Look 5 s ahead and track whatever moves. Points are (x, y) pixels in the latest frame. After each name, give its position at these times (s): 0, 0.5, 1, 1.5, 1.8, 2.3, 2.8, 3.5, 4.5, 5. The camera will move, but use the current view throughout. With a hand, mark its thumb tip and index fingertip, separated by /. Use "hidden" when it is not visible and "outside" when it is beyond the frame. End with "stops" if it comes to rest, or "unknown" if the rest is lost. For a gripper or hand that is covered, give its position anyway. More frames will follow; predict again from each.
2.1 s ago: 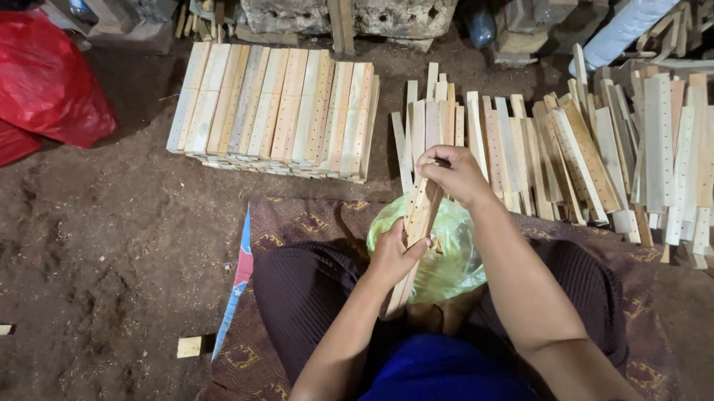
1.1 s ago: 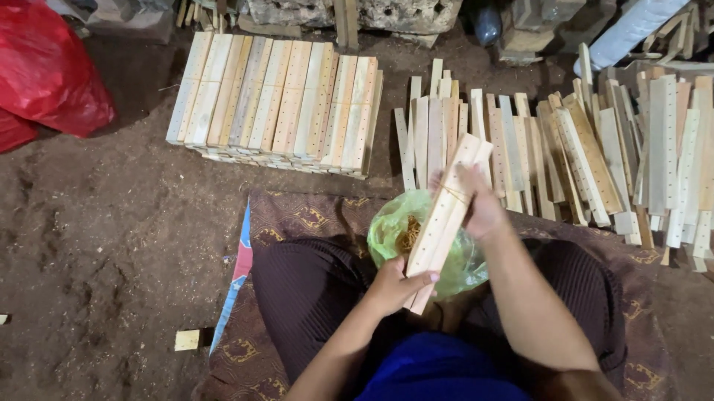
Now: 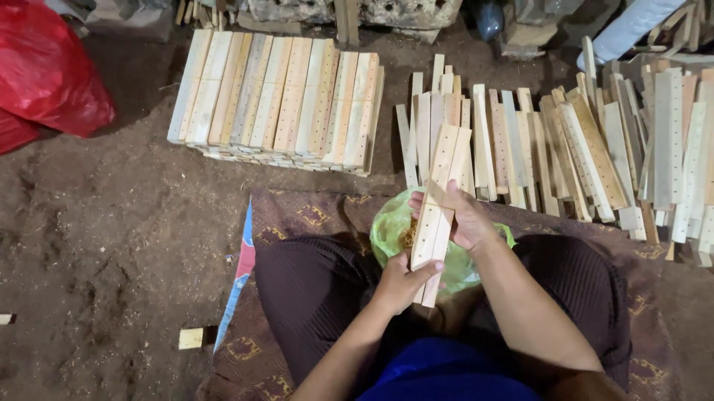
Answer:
banded bundle of tan wooden slats: (440, 214) (401, 182) (341, 99) stops
pale pink perforated slat: hidden hidden hidden hidden hidden hidden (431, 133) (455, 127) (435, 188) (445, 182)
left hand: (448, 267)/(435, 266) (417, 224)/(407, 227) (335, 151)/(332, 163) (306, 155)/(306, 166) (283, 143)/(320, 158) (284, 142)/(309, 157) (292, 153)/(311, 172) (392, 172)/(397, 169) (438, 197)/(433, 196) (448, 195)/(443, 189)
right hand: (456, 178)/(425, 185) (401, 184)/(408, 186) (339, 98)/(355, 95) (333, 105)/(348, 96) (329, 109)/(349, 97) (358, 101)/(380, 97) (383, 145)/(402, 130) (456, 178)/(453, 173) (501, 180)/(513, 176) (492, 217)/(488, 213)

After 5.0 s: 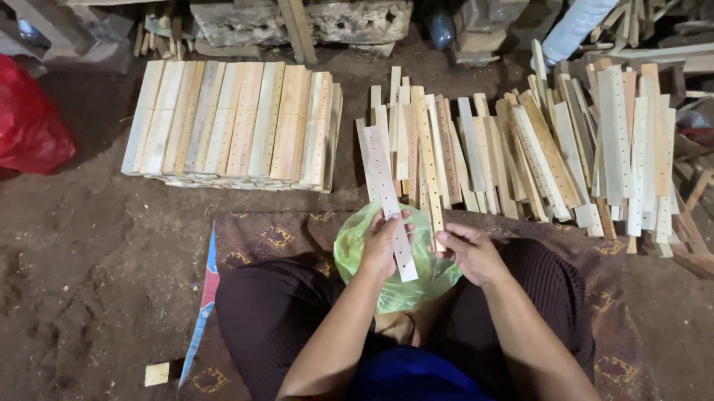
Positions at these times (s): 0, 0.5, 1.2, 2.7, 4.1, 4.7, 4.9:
pale pink perforated slat: (390, 203) (365, 212) (368, 212) (346, 218) hidden hidden hidden
grey and cream slat bundle: hidden hidden hidden (345, 217) (364, 196) stops
narrow yellowish perforated strip: (431, 178) (453, 151) (453, 166) (453, 166) (452, 172) (371, 189) (375, 193)
left hand: (396, 214)/(393, 208) (370, 220)/(365, 216) (373, 219)/(369, 219) (373, 227)/(362, 211) (370, 203)/(370, 204) (374, 206)/(364, 206) (369, 211)/(361, 208)
right hand: (439, 234)/(436, 229) (455, 194)/(460, 188) (491, 179)/(491, 185) (386, 297)/(390, 252) (443, 192)/(447, 191) (380, 220)/(382, 211) (410, 198)/(414, 192)

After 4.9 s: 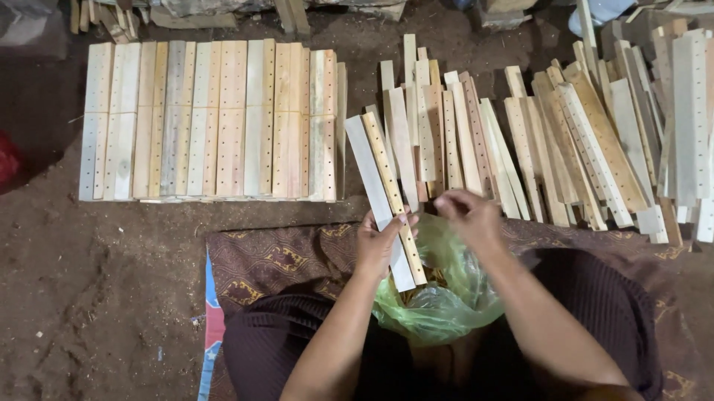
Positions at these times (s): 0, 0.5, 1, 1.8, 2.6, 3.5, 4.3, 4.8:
grey and cream slat bundle: (383, 203) (380, 205) (370, 200) (366, 225) (380, 271) (369, 272) (355, 280) (361, 281)
narrow cream perforated strip: (463, 136) (454, 132) (374, 188) (377, 228) (396, 278) (382, 282) (366, 286) (371, 287)
left hand: (391, 221)/(379, 216) (398, 217)/(387, 212) (388, 207)/(381, 208) (395, 247)/(380, 237) (413, 280)/(400, 261) (394, 273)/(389, 255) (368, 268)/(365, 260) (371, 266)/(371, 261)
right hand: (440, 206)/(443, 197) (449, 194)/(459, 188) (404, 252)/(413, 236) (411, 285)/(402, 283) (515, 293)/(448, 284) (439, 322)/(432, 339) (425, 290)/(421, 286) (438, 262)/(438, 255)

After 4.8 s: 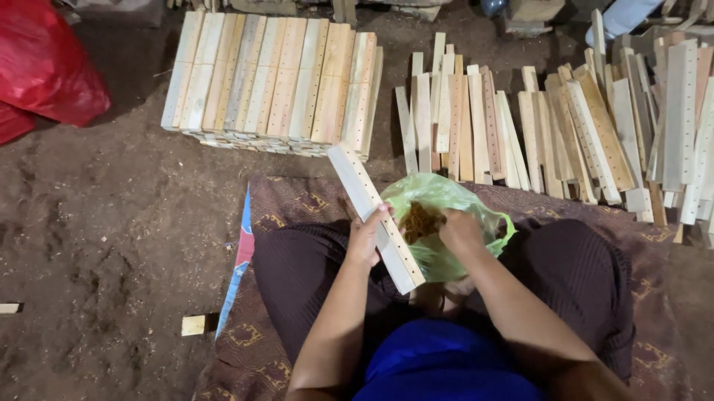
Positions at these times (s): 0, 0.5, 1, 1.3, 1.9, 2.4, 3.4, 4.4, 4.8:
grey and cream slat bundle: (376, 218) (378, 219) (374, 219) (377, 220) (391, 228) (401, 235) (428, 249) (411, 235) (421, 226)
narrow cream perforated strip: (385, 214) (386, 216) (383, 216) (386, 217) (401, 227) (411, 235) hidden hidden hidden
thin rubber band: hidden hidden hidden hidden (421, 224) (440, 228) (453, 197) (419, 201) (434, 188)
left hand: (387, 204)/(387, 204) (387, 205)/(389, 204) (383, 205)/(386, 204) (386, 206)/(388, 205) (403, 221)/(408, 218) (418, 231)/(421, 229) (436, 267)/(432, 268) (424, 233)/(417, 251) (434, 223)/(424, 243)
right hand: (445, 223)/(446, 219) (454, 210)/(457, 197) (436, 222)/(435, 214) (427, 225)/(428, 221) (420, 229)/(422, 223) (447, 213)/(438, 216) (441, 194)/(438, 172) (436, 206)/(435, 210) (495, 177)/(488, 175)

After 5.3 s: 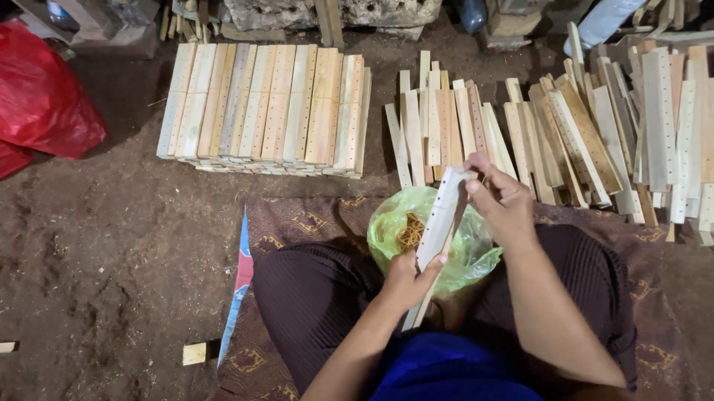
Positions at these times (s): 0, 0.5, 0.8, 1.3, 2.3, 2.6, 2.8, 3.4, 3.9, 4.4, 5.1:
grey and cream slat bundle: (436, 245) (433, 255) (423, 247) (444, 226) (430, 221) (441, 219) (435, 218) (439, 223) (401, 168) (337, 100) (341, 106)
thin rubber band: (452, 203) (450, 210) (436, 192) (460, 178) (435, 203) (443, 203) (436, 212) (440, 222) (405, 167) (340, 97) (344, 104)
left hand: (447, 261)/(428, 277) (442, 272)/(438, 282) (435, 254)/(433, 263) (431, 298)/(432, 283) (433, 281)/(426, 273) (443, 283)/(435, 274) (437, 278)/(431, 272) (444, 294)/(435, 285) (406, 243)/(394, 233) (350, 161)/(336, 170) (322, 163)/(329, 165)
right hand: (469, 185)/(480, 159) (440, 195)/(436, 186) (442, 175)/(444, 164) (474, 165)/(461, 168) (435, 188)/(420, 200) (449, 177)/(431, 191) (438, 203)/(421, 210) (441, 215)/(441, 213) (410, 167)/(415, 166) (347, 102)/(359, 97) (350, 114)/(367, 113)

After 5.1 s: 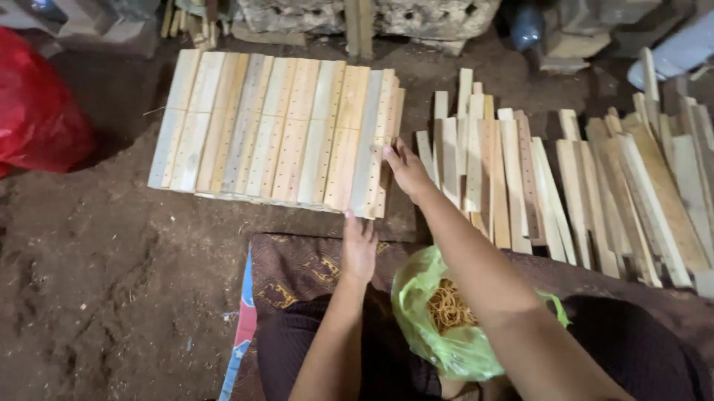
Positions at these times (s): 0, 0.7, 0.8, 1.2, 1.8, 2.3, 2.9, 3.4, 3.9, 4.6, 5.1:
handful of loose wooden slats: outside outside outside outside (593, 176) (550, 177) stops
orange-brown wooden slat: hidden hidden hidden hidden outside outside (672, 168) (625, 180) (516, 215) (452, 283) (429, 276)
left hand: (346, 210)/(352, 204) (418, 244)/(398, 235) (424, 243)/(405, 234) (449, 241)/(432, 232) (455, 245)/(432, 236) (444, 245)/(425, 237) (439, 248)/(425, 235) (437, 244)/(421, 233) (509, 250)/(502, 239) (430, 272)/(447, 269) (417, 270)/(433, 267)
right hand: (381, 147)/(399, 141) outside outside outside (581, 191)/(627, 173) (666, 178)/outside (666, 203)/(680, 212) (602, 219)/(611, 217) (512, 278)/(509, 254) (512, 211)/(507, 198) (492, 195)/(506, 198)

